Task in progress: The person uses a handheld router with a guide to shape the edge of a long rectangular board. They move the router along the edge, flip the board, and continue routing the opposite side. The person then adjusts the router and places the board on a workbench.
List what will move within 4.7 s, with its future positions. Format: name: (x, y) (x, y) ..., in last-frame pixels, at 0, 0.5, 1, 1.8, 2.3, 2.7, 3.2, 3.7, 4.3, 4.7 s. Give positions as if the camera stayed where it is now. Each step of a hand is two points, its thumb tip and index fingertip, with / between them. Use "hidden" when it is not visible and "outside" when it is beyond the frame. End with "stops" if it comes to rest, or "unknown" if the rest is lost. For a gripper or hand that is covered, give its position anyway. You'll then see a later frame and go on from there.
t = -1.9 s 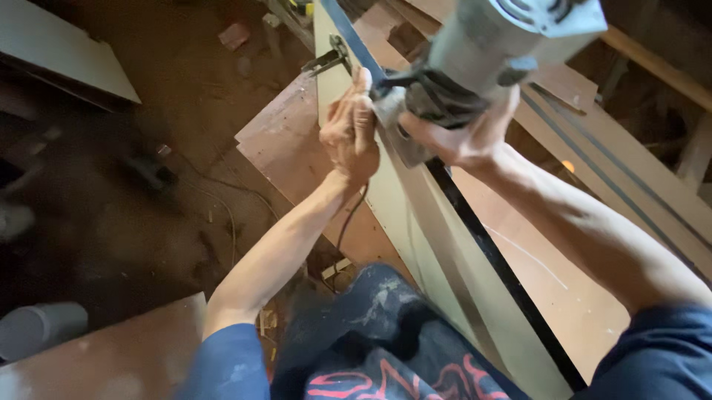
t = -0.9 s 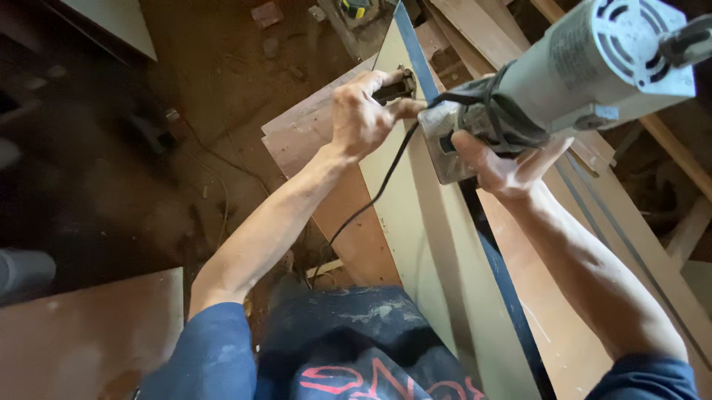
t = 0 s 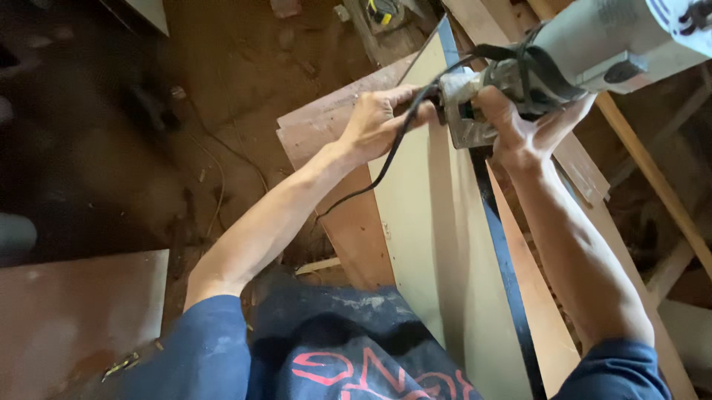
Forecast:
gray handheld trim router with edge guide: (573, 61) (576, 54) (562, 28) (532, 10) (519, 13) (524, 6) (552, 5) (484, 41) (390, 8) (419, 61)
rectangular wooden door panel with hinges: (445, 228) (451, 230) (451, 225) (452, 224) (459, 231) (462, 234) (448, 240) (411, 199) (408, 189) (387, 162)
left hand: (431, 106)/(431, 94) (399, 88)/(428, 99) (405, 84)/(435, 108) (409, 77)/(436, 113) (415, 77)/(427, 79) (421, 77)/(432, 86) (430, 89)/(435, 108) (401, 45)/(386, 49) (395, 51)/(405, 33) (398, 97)/(416, 82)
right hand: (489, 95)/(555, 48) (478, 96)/(527, 48) (479, 71)/(555, 19) (471, 48)/outside (472, 41)/outside (470, 32)/outside (462, 51)/(521, 13) (442, 82)/(511, 20) (437, 50)/outside (429, 136)/(494, 59)

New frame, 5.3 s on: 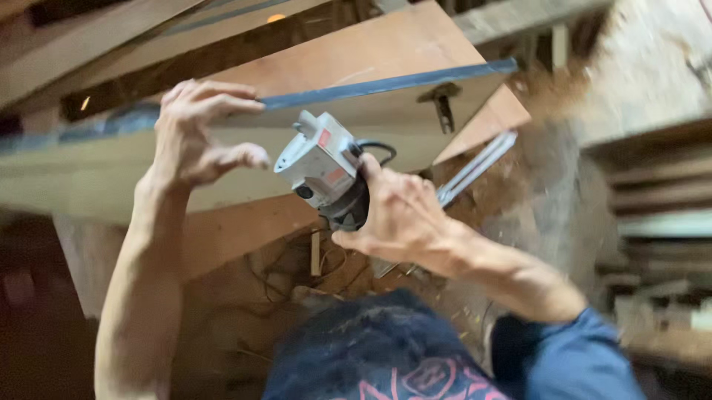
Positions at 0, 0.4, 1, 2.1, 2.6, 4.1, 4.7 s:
gray handheld trim router with edge guide: (332, 183) (314, 166) (310, 185) (495, 224) (519, 216) (514, 215) (508, 198)
rectangular wooden door panel with hinges: (273, 139) (323, 139) (198, 187) (400, 149) (382, 153) (361, 163) (340, 165)
left hand: (272, 167)/(259, 112) (287, 134)/(282, 114) (315, 132)/(318, 125) (378, 170)/(392, 156) (380, 219)/(395, 203) (359, 246)/(375, 212) (356, 246)/(376, 208)
right hand: (346, 226)/(372, 155) (292, 214)/(324, 162) (283, 224)/(311, 179) (497, 211)/(481, 211) (534, 213)/(509, 206) (501, 194)/(476, 197) (530, 193)/(502, 193)

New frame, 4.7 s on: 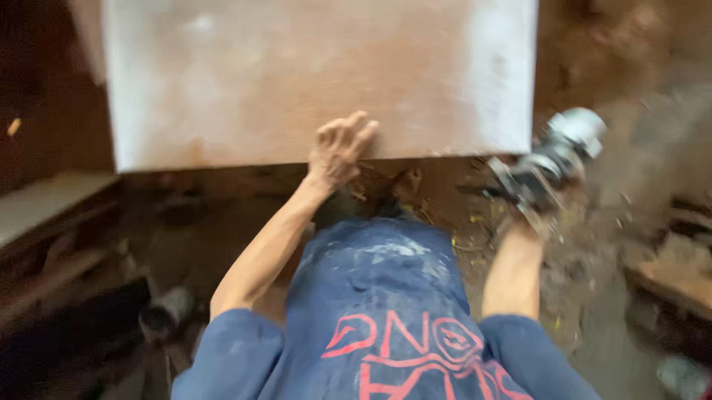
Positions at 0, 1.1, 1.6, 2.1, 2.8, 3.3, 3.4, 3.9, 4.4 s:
gray handheld trim router with edge guide: (547, 164) (533, 134) (512, 161) (473, 154) (455, 170) (429, 172) (430, 171) (424, 184) (435, 191)
rectangular wooden door panel with hinges: (320, 67) (305, 43) (283, 71) outside stops
left hand: (343, 158)/(373, 125) (360, 127)/(387, 94) (386, 139)/(394, 93) (469, 118)/(461, 83) (438, 131)/(434, 110) (389, 160)/(390, 156) (393, 167)/(391, 165) (429, 198)/(420, 196) (416, 203)/(417, 189)
right hand: (577, 173)/(548, 153) (546, 119)/(523, 101) (519, 153)/(509, 131) (441, 180)/(472, 138) (427, 200)/(453, 160) (410, 197)/(443, 172) (412, 196)/(443, 179) (406, 193)/(427, 195) (425, 190)/(419, 189)

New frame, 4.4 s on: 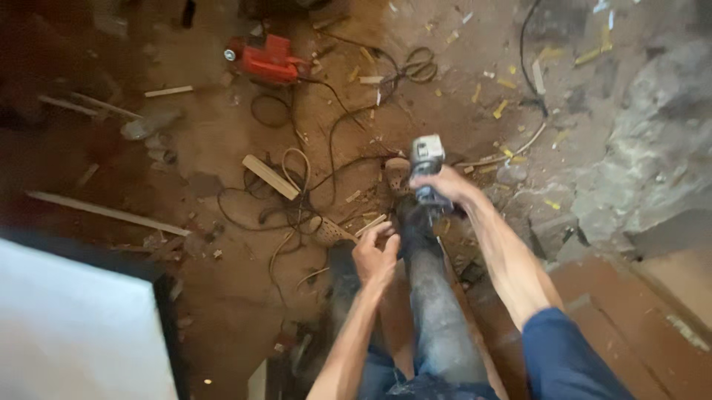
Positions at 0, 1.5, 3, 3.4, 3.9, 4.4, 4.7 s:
gray handheld trim router with edge guide: (427, 170) outside outside outside outside outside outside
left hand: (396, 236)/(388, 221) outside outside/(173, 389) outside/(178, 389) outside/(182, 380) outside/(175, 381) outside/(162, 383)
right hand: (414, 186)/(416, 182) outside outside/(213, 388) outside/(204, 397) outside outside outside

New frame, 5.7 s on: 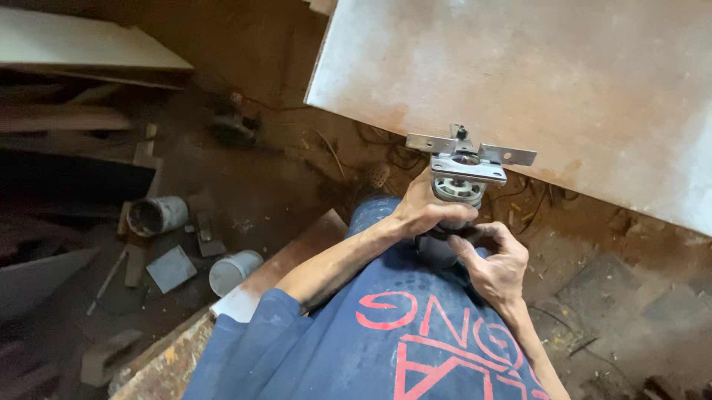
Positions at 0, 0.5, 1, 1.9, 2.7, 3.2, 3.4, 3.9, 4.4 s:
gray handheld trim router with edge guide: (454, 203) (457, 195) (469, 199) (470, 194) (499, 217) (484, 216) (475, 209) (473, 229) (484, 223)
left hand: (471, 213)/(472, 175) (480, 203)/(469, 162) (489, 218)/(480, 171) (502, 209)/(483, 171) (511, 227)/(529, 204) (521, 228)/(520, 201) (500, 219)/(504, 197) (469, 244)/(482, 228) (480, 253)/(485, 191)
right hand: (456, 239)/(469, 233) (464, 233)/(473, 227) (461, 237)/(477, 234) (466, 244)/(464, 245) (478, 257)/(512, 210) (438, 248)/(479, 213) (458, 246)/(493, 208) (471, 237)/(480, 214) (503, 233)/(502, 211)

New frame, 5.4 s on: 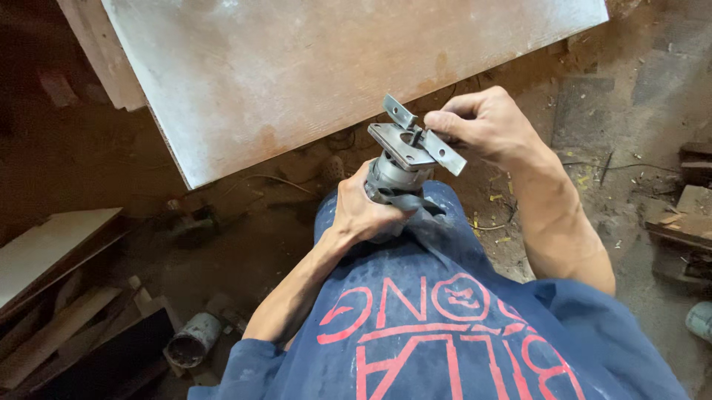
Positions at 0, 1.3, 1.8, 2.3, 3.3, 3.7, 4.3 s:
gray handheld trim router with edge guide: (397, 178) (364, 155) (339, 156) (293, 170) (293, 155) (348, 141) (378, 140)
left hand: (411, 207)/(394, 162) (383, 181)/(362, 148) (345, 196)/(329, 160) (278, 207)/(269, 171) (298, 183)/(286, 149) (360, 173)/(356, 142) (388, 176)/(387, 137)
right hand: (430, 120)/(430, 130) (378, 227)/(395, 165) (374, 219)/(368, 167) (353, 219)/(337, 182) (329, 220)/(310, 179) (361, 212)/(342, 159) (381, 214)/(369, 152)

